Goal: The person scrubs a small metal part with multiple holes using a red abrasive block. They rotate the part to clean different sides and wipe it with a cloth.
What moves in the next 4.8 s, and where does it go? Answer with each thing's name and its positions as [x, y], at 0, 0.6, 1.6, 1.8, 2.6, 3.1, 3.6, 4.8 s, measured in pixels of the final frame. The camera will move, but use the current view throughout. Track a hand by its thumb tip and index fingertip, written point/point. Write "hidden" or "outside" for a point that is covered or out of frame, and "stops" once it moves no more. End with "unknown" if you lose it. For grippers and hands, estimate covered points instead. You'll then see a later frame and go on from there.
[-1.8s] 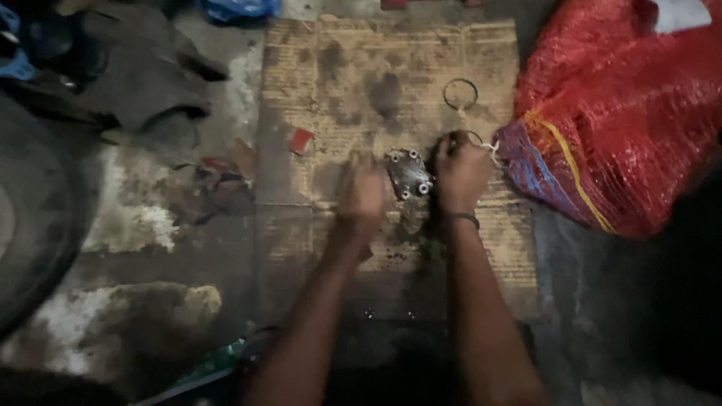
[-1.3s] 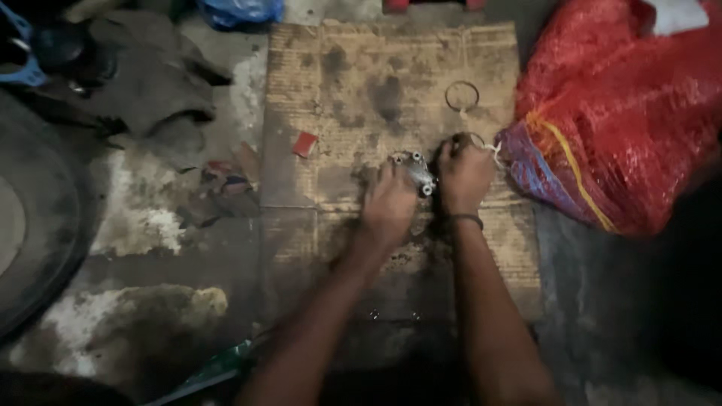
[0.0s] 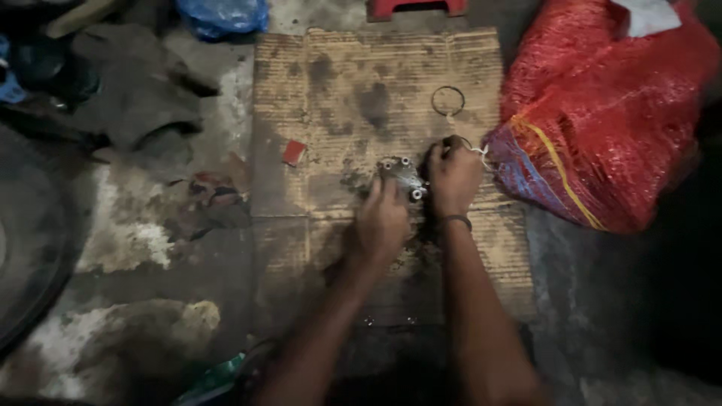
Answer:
flat metal scraper blade: hidden hidden hidden [389, 210] hidden hidden [396, 196] [399, 199]
left hand: [396, 194]/[391, 184] [383, 201]/[384, 189] [409, 212]/[403, 210] [398, 208]/[396, 210] [405, 208]/[401, 204] [402, 205]/[396, 204] [395, 193]/[392, 193] [407, 204]/[404, 205]

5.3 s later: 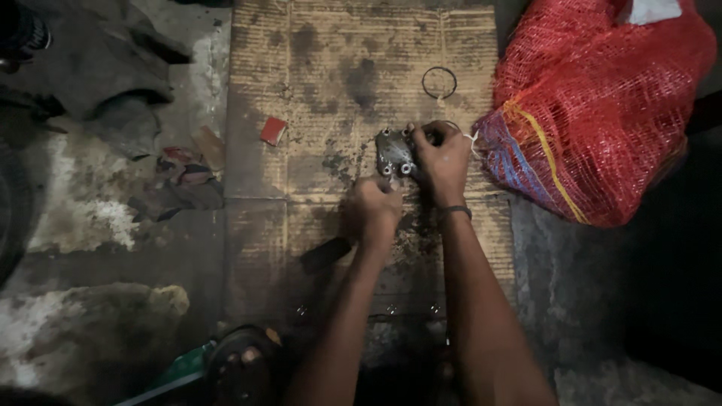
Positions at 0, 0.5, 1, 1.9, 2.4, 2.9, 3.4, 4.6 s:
left hand: [393, 185]/[392, 184] [398, 185]/[394, 188] [398, 180]/[389, 179] [364, 130]/[369, 122] [363, 129]/[371, 116] [364, 151]/[369, 136] [372, 156]/[374, 146] [369, 173]/[378, 160]
right hand: [413, 126]/[424, 132] [413, 126]/[424, 136] [413, 129]/[424, 139] [416, 121]/[426, 129] [417, 120]/[427, 128] [417, 121]/[427, 128] [418, 127]/[428, 132] [425, 117]/[434, 130]

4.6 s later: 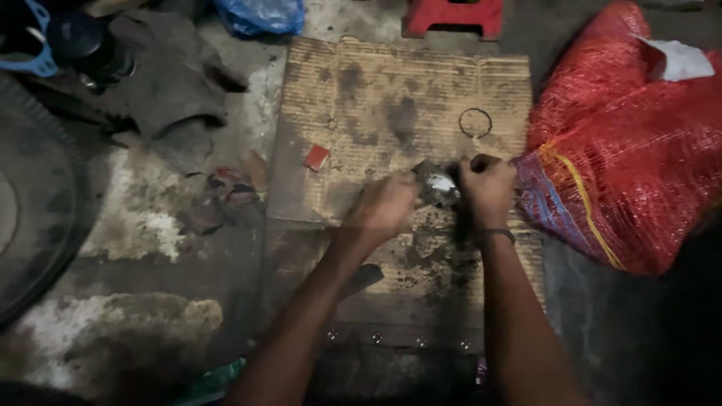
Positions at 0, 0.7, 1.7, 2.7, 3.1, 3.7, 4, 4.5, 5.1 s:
flat metal scraper blade: hidden [405, 163] [410, 178] [408, 178] [380, 178] [407, 189] [398, 167] [409, 167] [396, 156]
left hand: [407, 207]/[416, 196] [415, 170]/[413, 158] [423, 180]/[415, 178] [421, 179]/[410, 171] [400, 181]/[392, 176] [414, 185]/[411, 176] [401, 168]/[398, 167] [410, 171]/[406, 164] [400, 159]/[399, 155]

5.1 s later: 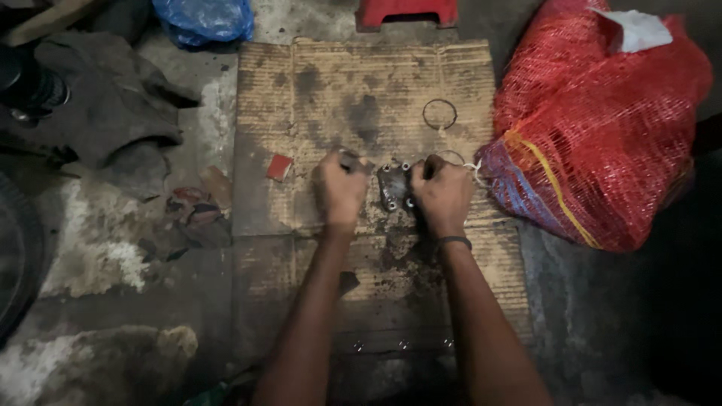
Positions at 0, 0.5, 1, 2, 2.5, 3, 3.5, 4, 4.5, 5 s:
flat metal scraper blade: [355, 162] [361, 170] [370, 171] [360, 172] [372, 165] [377, 150] [384, 153] [381, 156] [377, 159] hidden
left hand: [360, 165]/[359, 161] [365, 170]/[360, 166] [365, 169]/[364, 168] [360, 171]/[364, 168] [372, 172]/[368, 159] [389, 155]/[386, 144] [394, 161]/[383, 151] [376, 164]/[377, 168] [387, 160]/[378, 156] [393, 171]/[384, 170]

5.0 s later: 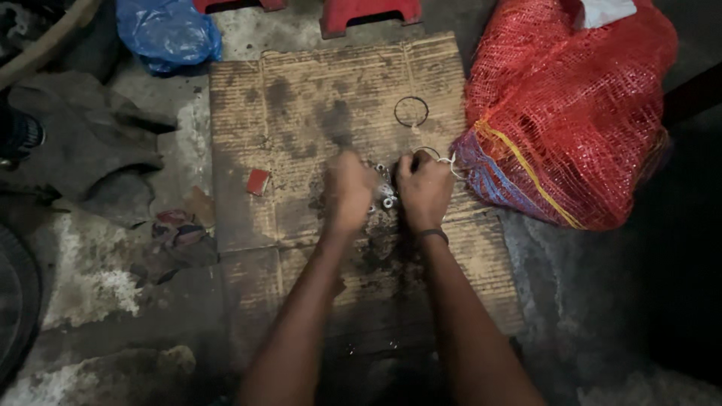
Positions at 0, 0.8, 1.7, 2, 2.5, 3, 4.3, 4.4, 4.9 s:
left hand: [370, 169]/[361, 169] [364, 172]/[362, 170] [348, 177]/[342, 169] [349, 187]/[346, 181] [358, 183]/[348, 180] [369, 170]/[368, 181] [367, 186]/[362, 181] stops

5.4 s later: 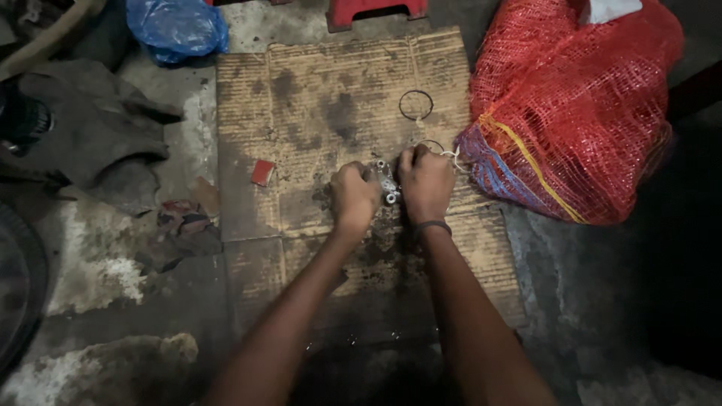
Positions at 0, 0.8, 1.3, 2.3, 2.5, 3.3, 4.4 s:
metal housing with bolt holes: [388, 184] [384, 184] [390, 184] [384, 185] [377, 189] [376, 186] [370, 189]
flat metal scraper blade: [368, 174] hidden hidden [309, 145] [313, 144] [328, 179] [311, 169]
left hand: [373, 171]/[367, 177] [284, 174]/[292, 167] [322, 193]/[317, 191] [317, 165]/[314, 152] [321, 151]/[321, 149] [335, 179]/[336, 171] [315, 168]/[305, 160]
right hand: [406, 148]/[415, 158] [391, 189]/[402, 171] [399, 194]/[408, 166] [397, 211]/[394, 170] [391, 215]/[386, 173] [386, 209]/[383, 168] [371, 196]/[378, 175]

